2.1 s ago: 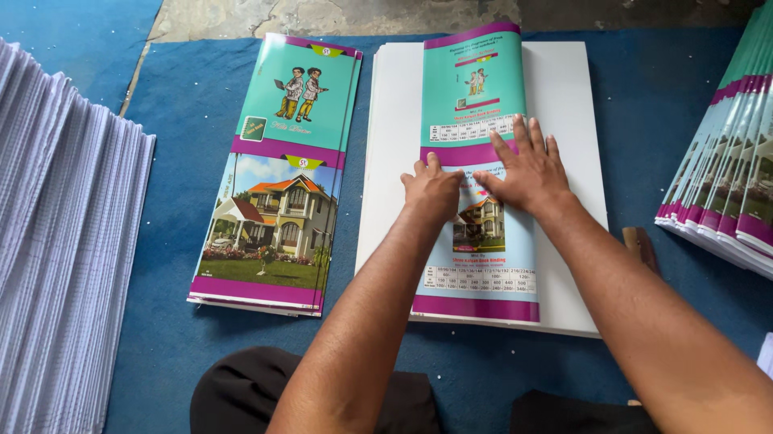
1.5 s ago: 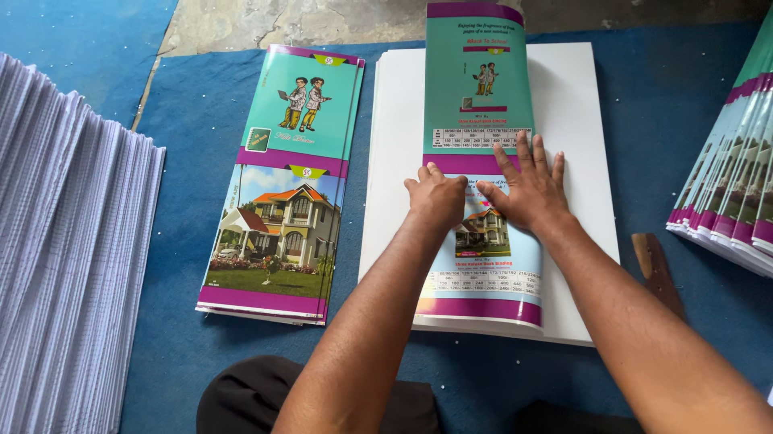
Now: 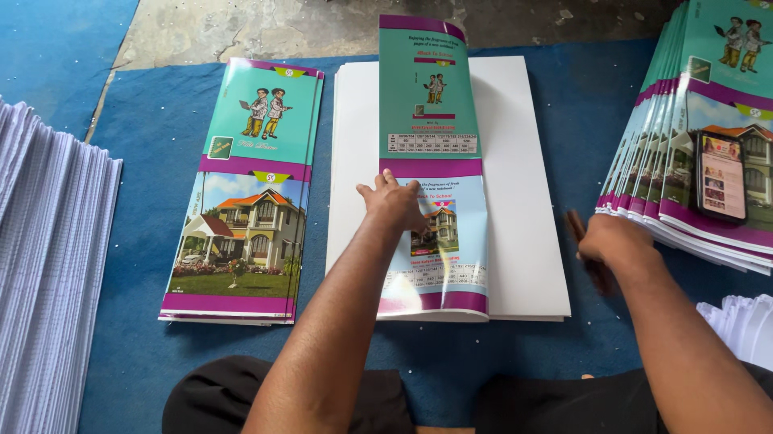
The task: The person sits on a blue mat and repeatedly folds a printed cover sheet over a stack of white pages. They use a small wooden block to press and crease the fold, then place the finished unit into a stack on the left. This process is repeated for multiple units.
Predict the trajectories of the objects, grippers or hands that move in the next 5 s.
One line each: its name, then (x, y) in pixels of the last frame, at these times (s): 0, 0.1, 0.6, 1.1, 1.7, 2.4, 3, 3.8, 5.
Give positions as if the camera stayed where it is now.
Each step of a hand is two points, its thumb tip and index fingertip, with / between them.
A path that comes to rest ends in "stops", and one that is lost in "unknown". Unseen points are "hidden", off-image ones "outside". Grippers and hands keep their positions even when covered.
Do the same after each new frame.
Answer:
small dark wooden block: (588, 252) (582, 236) (481, 215) (471, 195) (461, 137) (460, 76) (467, 50) (468, 96) (477, 188)
left hand: (424, 236)/(416, 185) (425, 236)/(416, 186) (419, 228)/(416, 186) (414, 229)/(415, 184) (415, 220)/(422, 176) (418, 212)/(421, 172) (415, 212)/(419, 170) (416, 216)/(424, 173) (419, 227)/(417, 179)
right hand: (581, 254)/(593, 245) (578, 239)/(584, 229) (493, 219)/(471, 201) (486, 204)/(462, 188) (477, 149)/(459, 134) (475, 89)/(466, 71) (478, 64)/(484, 45) (476, 114)/(469, 92) (483, 197)/(468, 175)

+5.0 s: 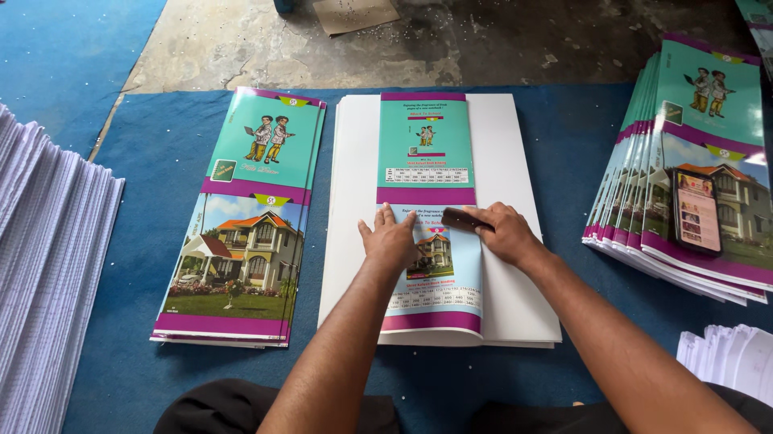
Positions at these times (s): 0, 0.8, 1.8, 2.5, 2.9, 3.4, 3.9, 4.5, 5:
teal and purple printed cover sheet: (428, 205) (426, 194) (427, 197) (426, 198) (422, 198) (390, 193) (362, 177) (290, 183) (268, 199)
small dark wooden block: (473, 223) (477, 219) (481, 310) (533, 304) (594, 316) hidden hidden hidden hidden
left hand: (416, 258)/(415, 211) (420, 249)/(414, 202) (411, 245)/(411, 202) (494, 264)/(454, 218) (479, 268)/(453, 221) (429, 252)/(421, 220) (380, 230)/(376, 192) (250, 209)/(243, 178) (208, 235)/(209, 210)
right hand: (478, 230)/(464, 208) (481, 225)/(467, 203) (492, 317)/(466, 300) (538, 311)/(522, 291) (599, 310)/(594, 292) (548, 274)/(564, 261) (534, 280)/(551, 262) stops

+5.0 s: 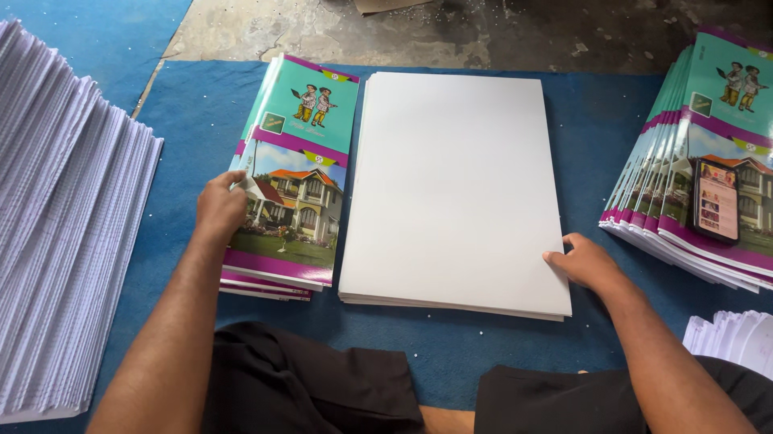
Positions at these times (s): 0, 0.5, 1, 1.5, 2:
left hand: (239, 192)/(240, 169) (228, 218)/(221, 189) (273, 213)/(265, 191) (356, 218)/(339, 197) (364, 215)/(352, 201)
right hand: (545, 257)/(564, 243) (538, 250)/(565, 237) (539, 250)/(568, 237) (552, 230)/(561, 217) (555, 228)/(559, 216)

